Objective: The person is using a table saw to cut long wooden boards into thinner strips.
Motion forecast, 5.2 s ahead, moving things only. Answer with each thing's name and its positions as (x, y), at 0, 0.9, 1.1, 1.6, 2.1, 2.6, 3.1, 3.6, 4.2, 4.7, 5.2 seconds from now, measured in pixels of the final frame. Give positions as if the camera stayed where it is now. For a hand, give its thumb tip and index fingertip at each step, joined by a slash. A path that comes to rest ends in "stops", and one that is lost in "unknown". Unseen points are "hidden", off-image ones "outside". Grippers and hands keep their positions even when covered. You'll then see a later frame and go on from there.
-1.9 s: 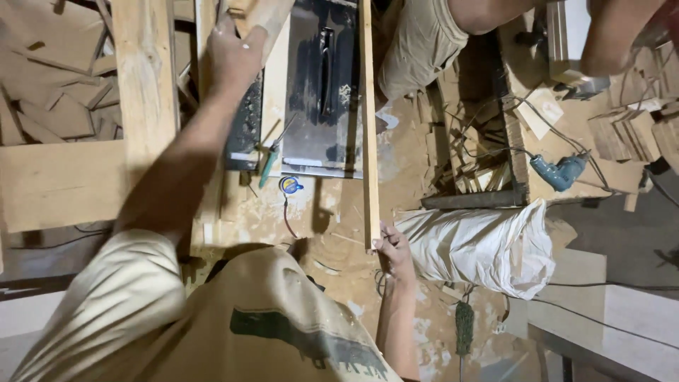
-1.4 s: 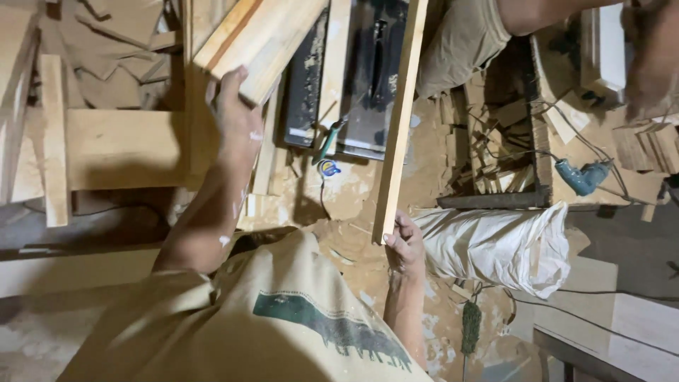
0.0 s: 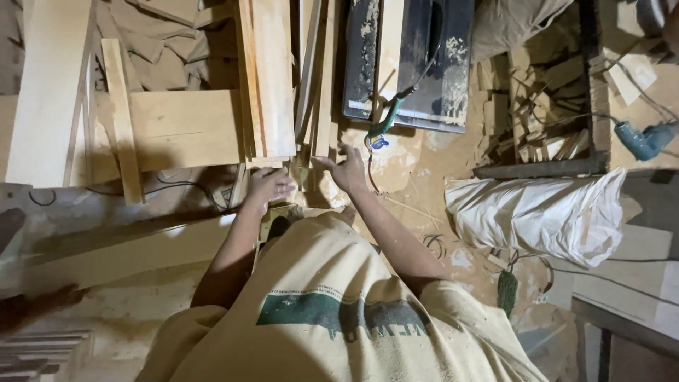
wide pale wooden board: hidden hidden outside outside outside outside (406, 329) (446, 318) (470, 335) (448, 336) (451, 336)
left hand: (286, 168)/(277, 170) (300, 238)/(297, 224) (339, 259)/(335, 250) (346, 348)/(348, 334) (345, 345)/(346, 326) (339, 335)/(337, 318) (443, 313)/(414, 293) (469, 304)/(460, 281) (496, 325)/(493, 305) (484, 319)/(510, 337) (488, 308)/(518, 311)
right hand: (320, 160)/(337, 147) (376, 321)/(374, 324) (336, 369)/(332, 372) outside outside outside outside outside outside outside outside

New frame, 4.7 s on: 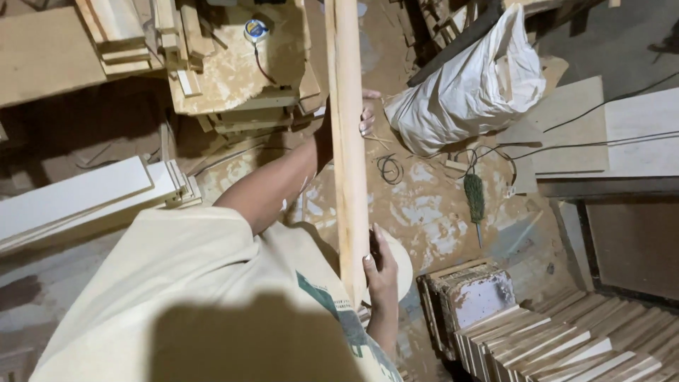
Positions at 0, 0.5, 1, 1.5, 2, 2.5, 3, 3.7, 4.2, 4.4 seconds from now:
wide pale wooden board: (347, 149) (348, 146) (335, 136) (293, 110) (289, 99) (292, 102) (300, 105) (316, 114) (305, 92) (309, 100)
left hand: (347, 83)/(381, 97) (334, 55)/(378, 65) (291, 41)/(306, 59) (265, 40)/(256, 52) (258, 30)/(246, 43) (262, 37)/(259, 47) (275, 42)/(268, 53) (299, 56)/(291, 67) (290, 59)/(277, 44) (291, 59)/(277, 43)
right hand: (367, 255)/(375, 227) (370, 236)/(366, 229) (369, 227)/(374, 210) (324, 190)/(328, 180) (311, 167)/(322, 159) (316, 169)/(324, 164) (325, 176)/(336, 167) (333, 182)/(342, 174) (339, 187)/(344, 183) (339, 190)/(347, 180)

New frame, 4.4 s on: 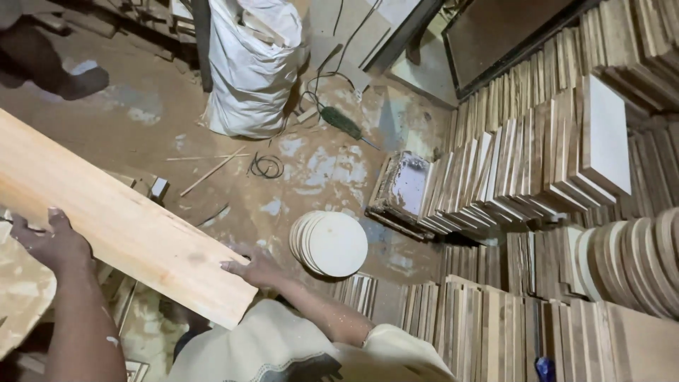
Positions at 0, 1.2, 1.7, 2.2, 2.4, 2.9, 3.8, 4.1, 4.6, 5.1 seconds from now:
wide pale wooden board: (117, 218) (88, 256) (81, 251) (77, 250) (75, 249) (61, 242) (40, 228) (25, 227) outside outside
left hand: (51, 208)/(15, 212) (7, 244)/outside outside outside outside outside (12, 229)/(7, 252) outside outside outside
right hand: (222, 265)/(223, 245) (194, 280)/(193, 261) (184, 276)/(188, 259) (176, 275)/(188, 254) (173, 274)/(182, 256) (160, 270)/(175, 249) (129, 255)/(144, 234) (108, 252)/(123, 230) (90, 242)/(105, 222) (75, 230)/(86, 211)

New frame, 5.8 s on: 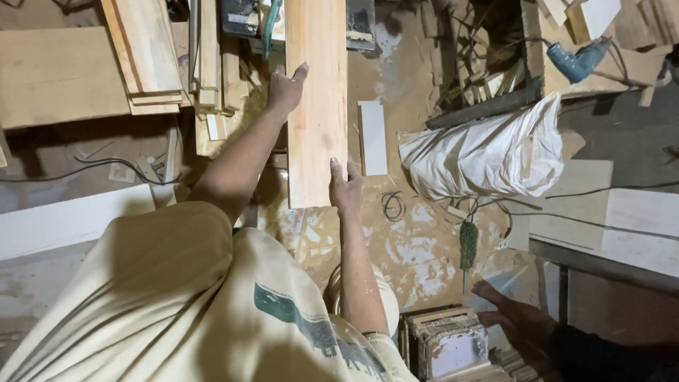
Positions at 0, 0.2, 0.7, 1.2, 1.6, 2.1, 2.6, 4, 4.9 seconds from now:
wide pale wooden board: (317, 103) (316, 98) (314, 78) (314, 63) (305, 55) (312, 56) (319, 51) (318, 16) outside
left hand: (305, 64)/(279, 66) (304, 56)/(278, 60) (308, 76)/(288, 84) (310, 99)/(296, 105) (310, 95)/(300, 100) (315, 77)/(293, 85) (320, 81)/(287, 89) (313, 55)/(299, 70) (309, 34)/(299, 58)
right hand: (334, 161)/(344, 155) (333, 154)/(344, 151) (333, 134)/(345, 132) (332, 113)/(344, 115) (329, 99)/(343, 103) (333, 93)/(344, 95) (335, 83)/(347, 86) (331, 38)/(336, 63) (334, 64)/(347, 56)

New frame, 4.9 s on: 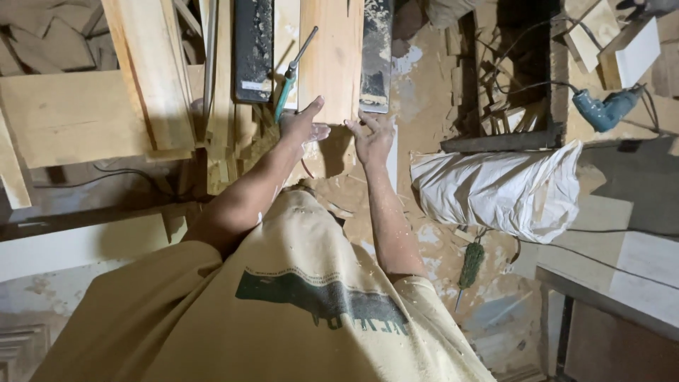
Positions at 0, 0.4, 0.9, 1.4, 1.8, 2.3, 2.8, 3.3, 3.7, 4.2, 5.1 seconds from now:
wide pale wooden board: (330, 62) (330, 52) (330, 42) (331, 37) (331, 29) (333, 21) (333, 14) (331, 3) outside outside outside
left hand: (319, 100)/(309, 116) (314, 94)/(313, 115) (317, 99)/(313, 118) (262, 51)/(258, 58) (323, 72)/(309, 25) (321, 61)/(315, 22) (323, 47)/(317, 8) (320, 31)/outside (318, 13)/outside (312, 1)/outside outside
right hand: (344, 124)/(359, 115) (345, 113)/(360, 102) (345, 98)/(360, 88) (349, 82)/(362, 74) (349, 70)/(364, 62) (359, 57)/(367, 54) (359, 48)/(364, 43) (359, 32)/(364, 28) (358, 17)/(362, 11) (372, 5)/outside (379, 5)/outside

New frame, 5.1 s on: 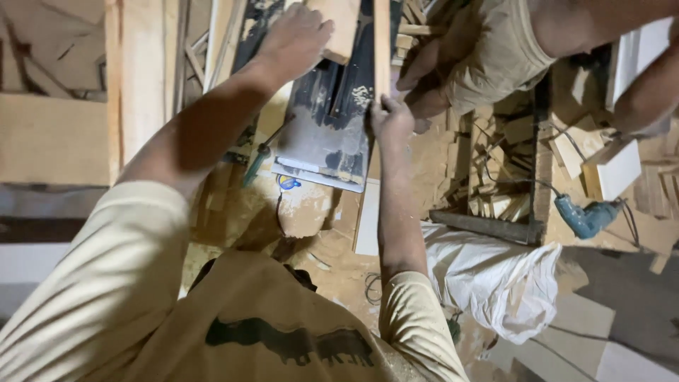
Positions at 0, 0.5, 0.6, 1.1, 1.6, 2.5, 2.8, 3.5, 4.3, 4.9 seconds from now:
wide pale wooden board: (332, 29) outside outside outside (149, 46) (158, 81) (157, 81) (151, 100) stops
thin wooden strip: (382, 51) (398, 87) (400, 92) (397, 126) (354, 160) (186, 134) (182, 94) (183, 89) hidden hidden
left hand: (314, 35)/(321, 32) (325, 26)/outside (321, 16)/outside (212, 0)/(210, 11) (65, 144)/(61, 133) (98, 179)/(130, 187) (92, 187)/(140, 204) (162, 264)/(160, 266) (172, 291)/(166, 285) (221, 347)/(213, 330)
right hand: (377, 102)/(384, 95) (413, 197)/(418, 187) (415, 215)/(412, 212) (402, 275)/(399, 248) (357, 312)/(352, 300) (173, 245)/(182, 223) (169, 189)/(179, 174) (169, 192)/(184, 179) (284, 311)/(292, 304) outside

